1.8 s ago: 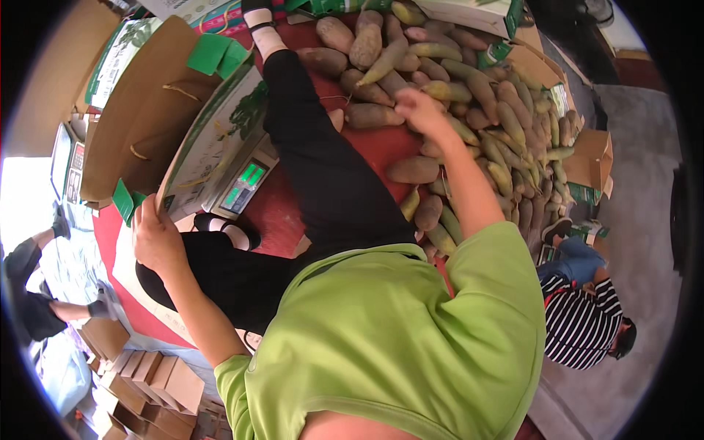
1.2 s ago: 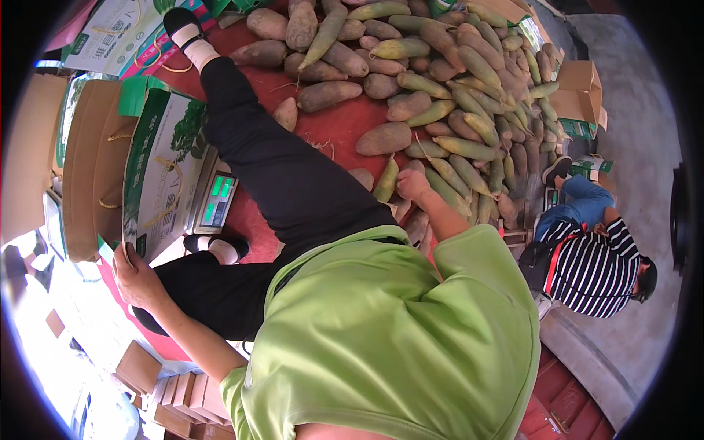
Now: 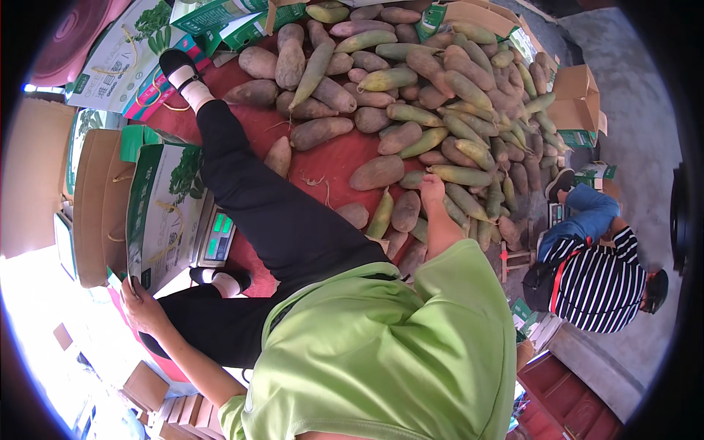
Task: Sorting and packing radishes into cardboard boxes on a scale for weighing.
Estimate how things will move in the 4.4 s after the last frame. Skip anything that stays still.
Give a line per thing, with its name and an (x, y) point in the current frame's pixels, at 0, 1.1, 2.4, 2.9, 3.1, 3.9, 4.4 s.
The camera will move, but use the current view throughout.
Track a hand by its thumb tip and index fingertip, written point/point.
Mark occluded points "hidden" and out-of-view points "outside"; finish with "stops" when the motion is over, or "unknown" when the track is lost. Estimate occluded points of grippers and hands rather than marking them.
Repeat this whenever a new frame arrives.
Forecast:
green and white cardboard radish box: (143, 211) (137, 215) (156, 229) (154, 240) (157, 238) (152, 209) (146, 231)
green-brown radish with long root: hidden (415, 142) (428, 166) (422, 168) (406, 126) hidden hidden
left hand: (133, 281)/(127, 277) (133, 286)/(126, 283) (144, 297)/(138, 294) (146, 308)/(141, 304) (150, 302)/(145, 298) (153, 279)/(148, 275) (143, 300)/(136, 298)
right hand: (422, 184)/(422, 175) (428, 129)/(440, 124) (416, 174)/(436, 165) (414, 169)/(428, 160) (399, 133)/(415, 119) (167, 167)/(164, 132) (373, 162)/(375, 156)

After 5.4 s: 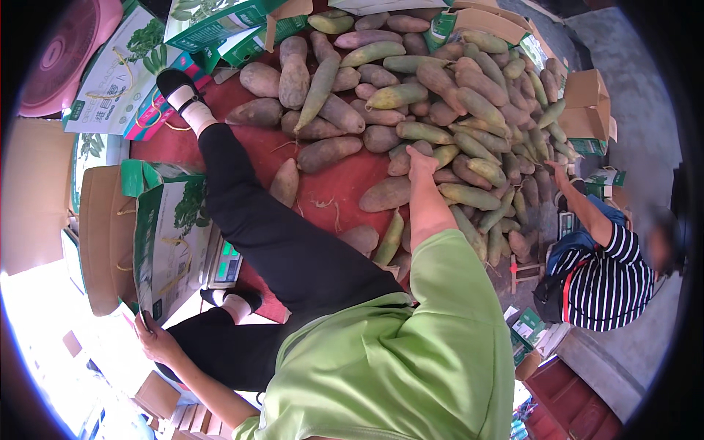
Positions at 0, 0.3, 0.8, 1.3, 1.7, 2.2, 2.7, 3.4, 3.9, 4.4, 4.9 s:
green and white cardboard radish box: (148, 242) (150, 237) (205, 198) (197, 212) (193, 226) (209, 210) (220, 201) (219, 205) (223, 210) (222, 215) (216, 218)
plump brown radish: (406, 158) (409, 151) (454, 142) (289, 89) (99, 294) hidden hidden hidden hidden hidden hidden
tapered yellow-green radish: (389, 238) (389, 238) (389, 238) (389, 238) (389, 238) (389, 238) (389, 238) (446, 239) (435, 244) (428, 246) (418, 247)
left hand: (145, 313)/(139, 311) (145, 312)/(139, 309) (197, 278)/(192, 268) (218, 274)/(212, 262) (216, 272)/(209, 262) (211, 271)/(206, 259) (207, 263)/(203, 256) (203, 263)/(196, 258) (205, 263)/(201, 257) stops
right hand: (408, 149)/(432, 160) (410, 145)/(427, 146) (457, 140)/(471, 125) (341, 87)/(357, 11) (180, 214)/(143, 173) (172, 230)/(155, 209) (460, 147)/(462, 139) (466, 221)/(467, 210) (456, 223)/(456, 207) (455, 216)/(461, 209) (458, 222)/(461, 205)

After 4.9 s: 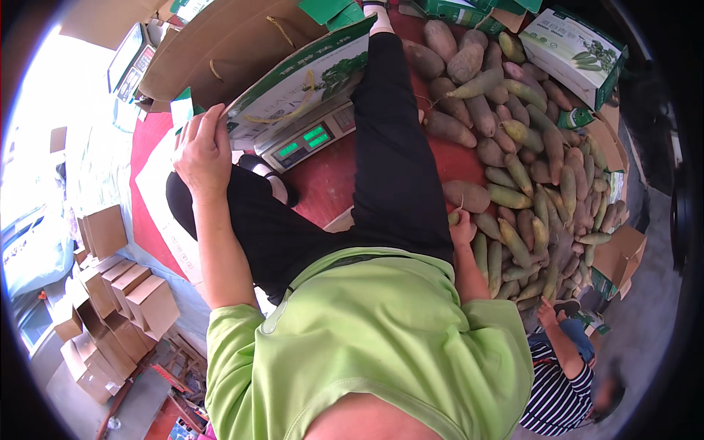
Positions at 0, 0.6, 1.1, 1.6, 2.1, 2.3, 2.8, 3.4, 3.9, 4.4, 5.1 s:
green and white cardboard radish box: (269, 71) (261, 73) (270, 57) (269, 65) (268, 73) (265, 69) (275, 64) (281, 60) (276, 61) (279, 65) (270, 70)
tapered yellow-green radish: (453, 219) (506, 35) hidden hidden hidden hidden hidden hidden hidden hidden hidden
slender green radish: (518, 174) (518, 174) (518, 174) (518, 174) (518, 174) (518, 174) (518, 174) (518, 174) (521, 175) (520, 178) (533, 158)
left hand: (222, 117)/(221, 107) (221, 116)/(219, 109) (216, 121)/(215, 110) (204, 115)/(199, 101) (204, 113)/(197, 96) (200, 112)/(193, 97) (200, 111)/(193, 96) (208, 102)/(200, 90) (202, 106)/(195, 95) (210, 106)/(205, 91) (230, 104)/(221, 100)
right hand: (448, 222)/(458, 209) (539, 56)/(572, 40) (373, 30)/(379, 10) (473, 195)/(476, 189) (444, 215)/(445, 211) (436, 214)/(437, 210) (441, 217)/(443, 212) (456, 206)/(457, 202) (506, 175)/(510, 163) (502, 170)/(508, 154) (526, 159)/(541, 149)

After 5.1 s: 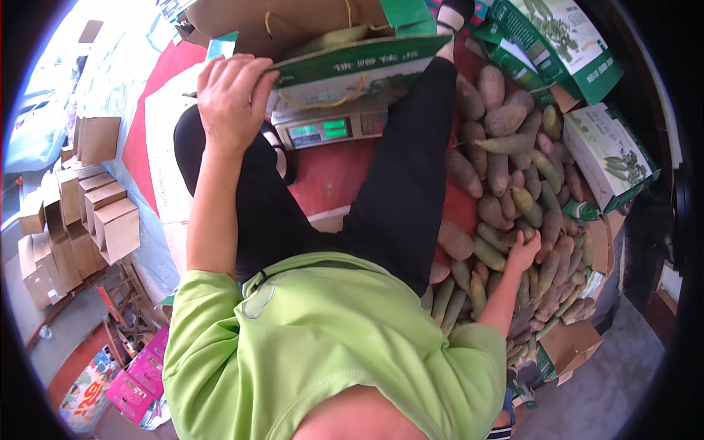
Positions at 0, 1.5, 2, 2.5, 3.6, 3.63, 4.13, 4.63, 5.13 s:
green and white cardboard radish box: (324, 53) (317, 54) (310, 53) (309, 35) (193, 85) (185, 95) (184, 240) (194, 242) (196, 235)
left hand: (272, 72)/(265, 65) (248, 72)/(242, 57) (159, 67)/(166, 52) (202, 67)/(214, 74) (154, 141)/(172, 133) (150, 152)/(168, 143) (149, 270)/(161, 264) (147, 245)/(146, 240) (128, 152)/(126, 140)
right hand: (520, 231)/(537, 228) (476, 153)/(478, 144) (484, 154)/(486, 147) (457, 30)/(446, 27) outside outside (184, 217)/(196, 192) (162, 112)/(161, 106) (475, 101)/(473, 96)

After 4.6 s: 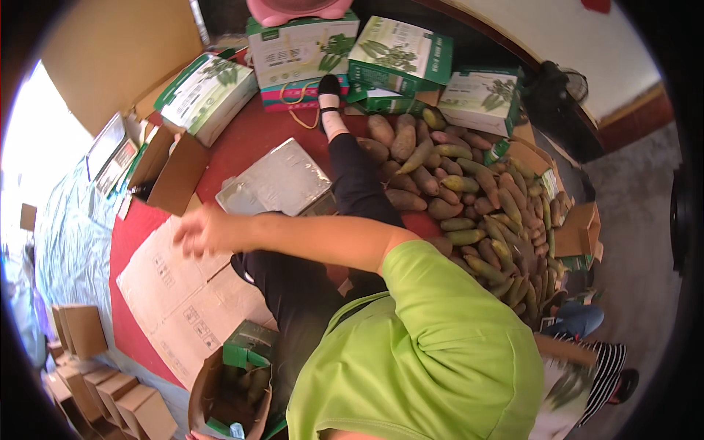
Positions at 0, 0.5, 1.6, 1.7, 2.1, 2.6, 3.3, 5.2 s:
green and white cardboard radish box: (233, 390) (248, 361) hidden hidden hidden hidden hidden hidden
green and white cardboard radish box: (399, 57) (399, 57) (411, 49) (412, 50) (426, 60) (430, 128) (439, 95) (259, 166)
left hand: (190, 411)/(186, 407) (148, 306)/(140, 298) (275, 203)/(272, 190) (275, 203)/(272, 190) (273, 203)/(272, 188) (272, 204)/(270, 189) (271, 205)/(266, 192) (287, 218)/(282, 202)
right hand: (185, 248)/(178, 246) (383, 144)/(379, 142) (439, 83)/(442, 83) (435, 80)/(437, 82) (448, 96)/(449, 96) (475, 170)/(480, 175) (465, 70)/(469, 67) unknown

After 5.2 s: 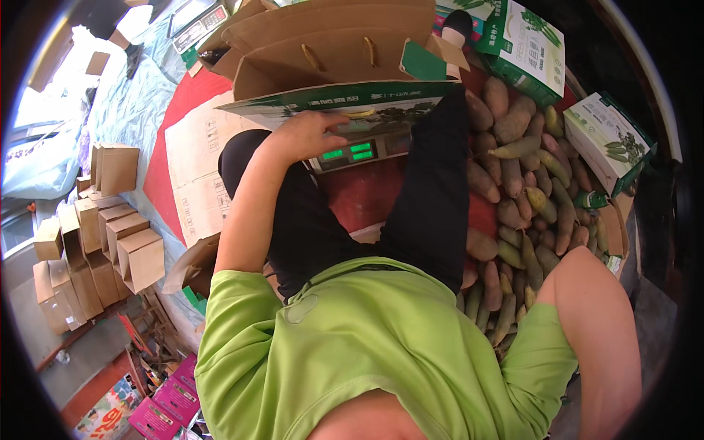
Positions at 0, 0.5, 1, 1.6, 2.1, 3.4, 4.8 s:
green and white cardboard radish box: (336, 75) (342, 76) (364, 82) (354, 81) (360, 77) (361, 79) (326, 86)
thick green radish: hidden hidden hidden hidden (521, 259) (516, 255) (334, 50)
left hand: (342, 142)/(346, 123) (344, 145)/(347, 123) (325, 121)/(330, 109) (282, 109)/(275, 101) (296, 102)/(288, 94) (295, 98)/(290, 93) (297, 105)/(297, 99)

